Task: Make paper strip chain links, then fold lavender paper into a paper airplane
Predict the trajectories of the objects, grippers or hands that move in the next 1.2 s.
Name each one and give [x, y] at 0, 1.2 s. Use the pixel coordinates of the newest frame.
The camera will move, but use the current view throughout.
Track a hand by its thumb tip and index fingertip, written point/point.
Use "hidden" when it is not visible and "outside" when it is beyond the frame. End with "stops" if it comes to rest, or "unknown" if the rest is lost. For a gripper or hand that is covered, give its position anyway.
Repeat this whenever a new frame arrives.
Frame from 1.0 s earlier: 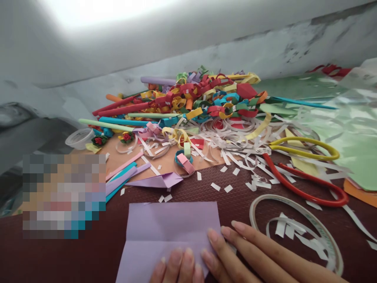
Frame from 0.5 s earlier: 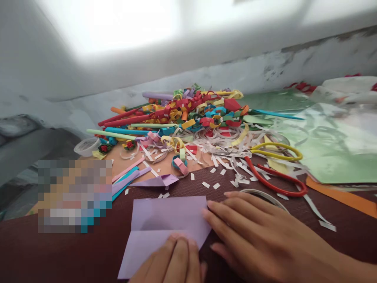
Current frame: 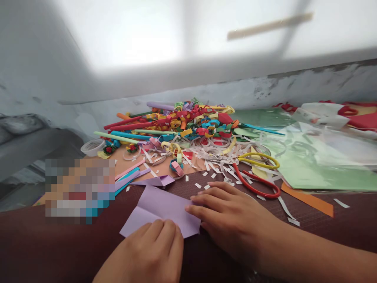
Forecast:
lavender paper sheet: [162, 215] [186, 220]
right hand: [203, 218]/[185, 213] [198, 268]/[180, 260]

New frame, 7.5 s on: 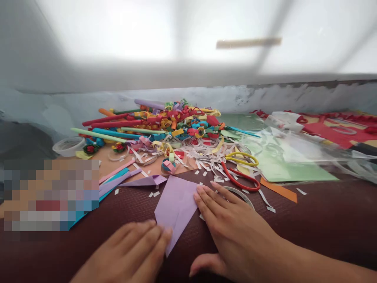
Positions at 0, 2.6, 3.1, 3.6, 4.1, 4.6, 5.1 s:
lavender paper sheet: [177, 210] [172, 224] [164, 237] [162, 232] [165, 202] [165, 213] [167, 214]
right hand: [185, 276]/[194, 195] [206, 263]/[197, 245] [202, 279]/[186, 264] [203, 250]/[181, 234] [175, 225]/[169, 230] [181, 256]/[162, 265] [200, 228]/[181, 231]

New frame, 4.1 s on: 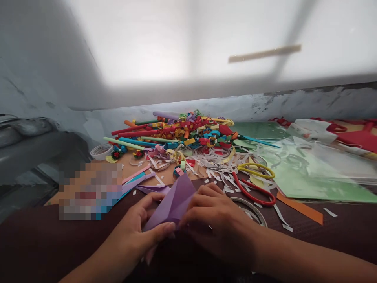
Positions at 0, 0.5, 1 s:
lavender paper sheet: [175, 204] [175, 215] [176, 216]
left hand: [177, 215]/[170, 196] [160, 206]/[157, 209] [152, 218]/[157, 216]
right hand: [183, 226]/[178, 229] [188, 256]/[171, 261] [207, 234]/[189, 234]

